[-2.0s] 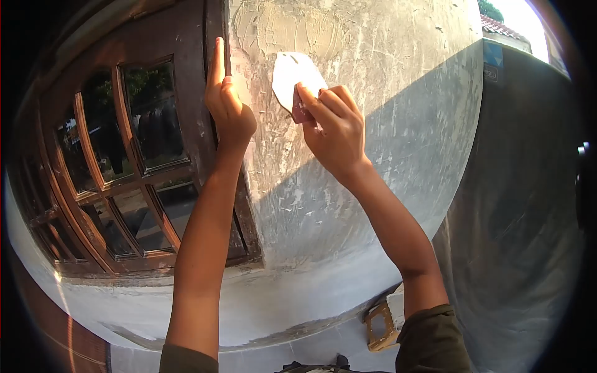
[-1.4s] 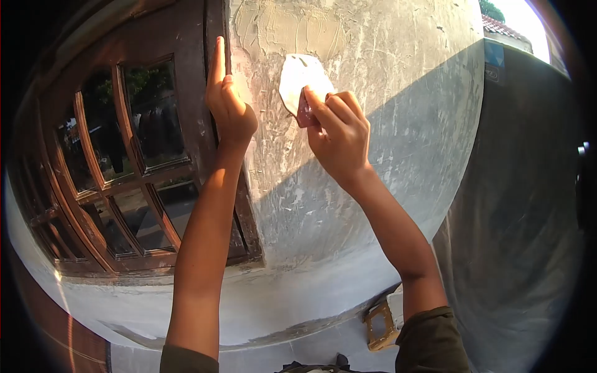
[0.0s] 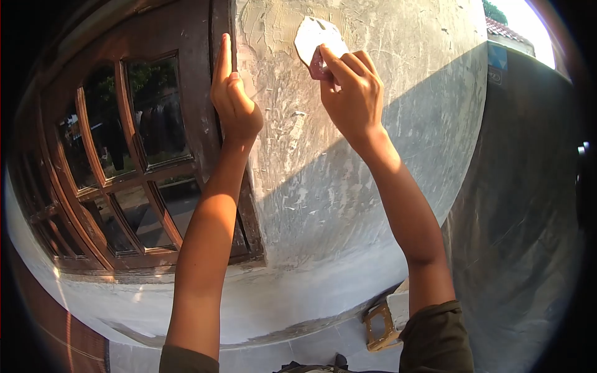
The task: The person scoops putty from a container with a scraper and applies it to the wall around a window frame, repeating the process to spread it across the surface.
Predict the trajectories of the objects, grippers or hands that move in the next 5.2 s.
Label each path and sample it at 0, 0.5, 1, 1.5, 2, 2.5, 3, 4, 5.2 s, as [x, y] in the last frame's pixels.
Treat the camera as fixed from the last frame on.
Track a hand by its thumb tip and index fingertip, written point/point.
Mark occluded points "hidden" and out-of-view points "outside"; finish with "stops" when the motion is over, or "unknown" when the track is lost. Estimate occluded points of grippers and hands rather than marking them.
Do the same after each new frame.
putty-stained red scraper: [320, 47] [304, 99] [341, 26] [319, 96] [352, 24] [336, 71] [383, 60] [400, 56] [350, 56]
left hand: [233, 76]/[233, 41] [231, 75]/[231, 38] [233, 75]/[231, 39] [233, 75]/[231, 40] [234, 75]/[230, 37] [233, 74]/[233, 37] [233, 73]/[234, 39] [233, 74]/[234, 37] [236, 72]/[243, 55]
right hand: [325, 77]/[318, 52] [316, 121]/[305, 97] [350, 48]/[342, 26] [322, 123]/[317, 99] [356, 48]/[351, 27] [346, 93]/[337, 74] [395, 66]/[398, 54] [412, 60]/[406, 65] [356, 79]/[352, 60]

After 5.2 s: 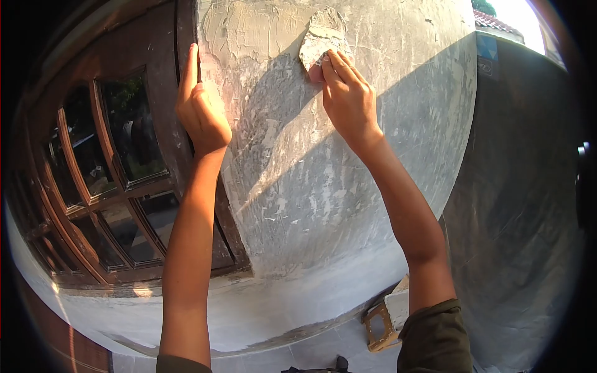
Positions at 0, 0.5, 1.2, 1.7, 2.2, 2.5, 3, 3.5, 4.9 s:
putty-stained red scraper: [323, 54] [319, 58] [321, 51] [316, 51] [317, 58] [303, 90] [319, 58] [325, 33] [309, 98]
left hand: [197, 84]/[207, 64] [199, 85]/[198, 49] stops
right hand: [330, 79]/[325, 59] [331, 87]/[327, 62] [327, 76]/[319, 55] [332, 82]/[322, 54] [323, 81]/[315, 61] [319, 111]/[311, 88] [327, 79]/[318, 64] [328, 64]/[320, 43] [316, 120]/[305, 102]

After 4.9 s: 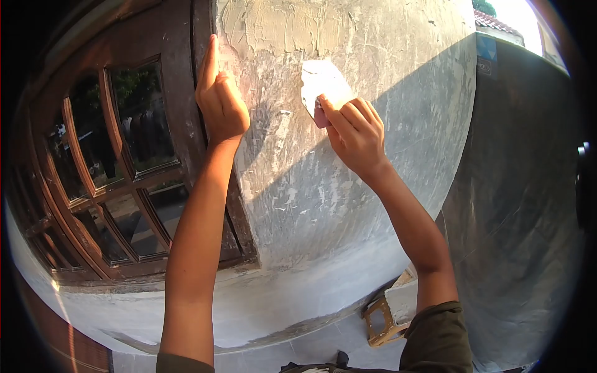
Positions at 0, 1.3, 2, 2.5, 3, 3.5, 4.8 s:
putty-stained red scraper: [324, 91] [321, 75] [346, 34] [338, 55] [322, 85] [328, 41] [327, 25]
right hand: [329, 113]/[320, 95] [323, 102]/[314, 83] [344, 61]/[340, 40] [339, 80]/[335, 58] [324, 104]/[319, 83] [330, 68]/[323, 45] [331, 50]/[323, 27]

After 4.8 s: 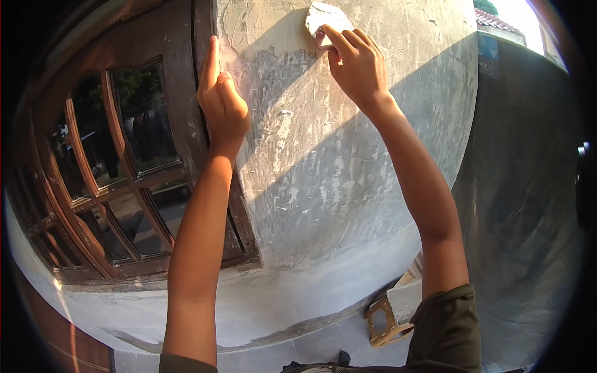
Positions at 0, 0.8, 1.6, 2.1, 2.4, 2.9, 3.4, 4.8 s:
putty-stained red scraper: [327, 25] [329, 49] [323, 76] [327, 52] [322, 79] [322, 92] [322, 76] [458, 219]
left hand: [223, 74]/[218, 41] [222, 73]/[216, 42] [222, 75]/[218, 43] [222, 74]/[217, 42] [222, 74]/[218, 43] [219, 74]/[215, 42] [222, 75]/[216, 43] [433, 220]/[434, 199]
right hand: [331, 50]/[323, 27] [331, 75]/[325, 53] [326, 99]/[318, 81] [329, 76]/[324, 60] [324, 101]/[317, 86] [324, 112]/[315, 98] [321, 100]/[316, 88] [461, 224]/[460, 218]

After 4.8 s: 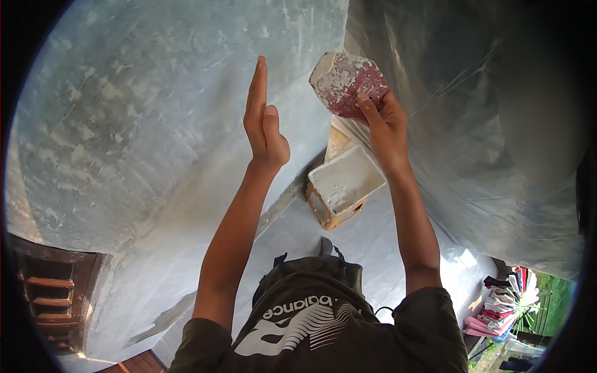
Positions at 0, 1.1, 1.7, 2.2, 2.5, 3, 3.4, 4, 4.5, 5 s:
putty-stained red scraper: [349, 86] [346, 184] [329, 197] [327, 196] [334, 190] [333, 193] [332, 191] [333, 188] [336, 190] [342, 167]
left hand: [269, 107]/[262, 63] [316, 166]/[314, 156] [307, 193]/[305, 186] [310, 192]/[309, 186] unknown
right hand: [358, 94]/[355, 81] [353, 181]/[354, 179] [334, 206]/[331, 201] [331, 202]/[329, 198] [338, 194]/[337, 190] [339, 192]/[339, 190] [338, 188]/[337, 187] [338, 185]/[336, 182] [337, 186]/[335, 184] [347, 165]/[343, 163]

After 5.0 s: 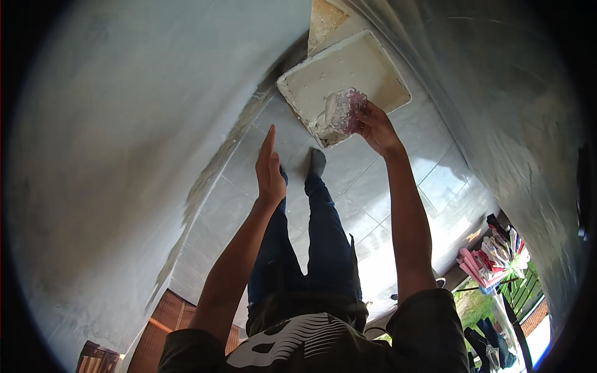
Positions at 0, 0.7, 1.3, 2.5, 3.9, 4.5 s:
putty-stained red scraper: [345, 111] [391, 216] hidden hidden hidden hidden
left hand: [273, 151]/[271, 126] outside/[63, 337] unknown
right hand: [355, 111]/[346, 99] [421, 239]/[425, 169] unknown

